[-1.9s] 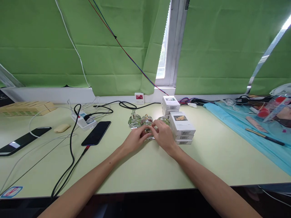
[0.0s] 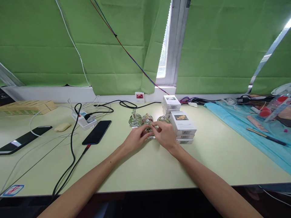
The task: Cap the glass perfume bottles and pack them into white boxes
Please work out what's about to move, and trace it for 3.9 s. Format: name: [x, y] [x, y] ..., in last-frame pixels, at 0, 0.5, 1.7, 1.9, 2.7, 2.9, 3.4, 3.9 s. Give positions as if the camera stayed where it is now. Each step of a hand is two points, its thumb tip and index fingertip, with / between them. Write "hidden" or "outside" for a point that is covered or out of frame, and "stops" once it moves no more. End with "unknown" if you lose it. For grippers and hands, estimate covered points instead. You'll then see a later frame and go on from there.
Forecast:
left hand: [151, 132]/[152, 130] [152, 132]/[152, 130] [151, 132]/[152, 130] [152, 132]/[152, 130] [151, 132]/[151, 131] [151, 133]/[151, 132] [143, 123]/[142, 125] [144, 131]/[142, 132]
right hand: [153, 127]/[150, 127] [153, 126]/[152, 129] [151, 126]/[152, 128] [151, 126]/[151, 126] [151, 126]/[151, 125] [151, 127]/[151, 125] [156, 120]/[156, 118] [158, 120]/[156, 118]

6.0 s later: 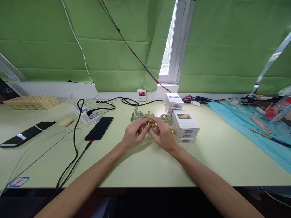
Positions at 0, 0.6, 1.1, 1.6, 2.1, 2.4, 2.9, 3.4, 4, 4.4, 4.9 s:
gold bottle cap: [150, 122] [160, 115] [160, 115] [161, 113] [160, 116] [158, 117] [156, 119] stops
left hand: [148, 126]/[151, 121] [149, 127]/[150, 123] [150, 128]/[151, 126] [150, 128]/[151, 126] [151, 128]/[152, 126] [151, 128]/[152, 127] [150, 128]/[152, 126] stops
right hand: [151, 128]/[148, 119] [158, 118]/[158, 112] [158, 118]/[159, 113] [164, 110]/[160, 114] [159, 115]/[160, 113] [157, 119]/[156, 116] [155, 120]/[154, 119] [154, 122]/[154, 120] [153, 121]/[154, 122] stops

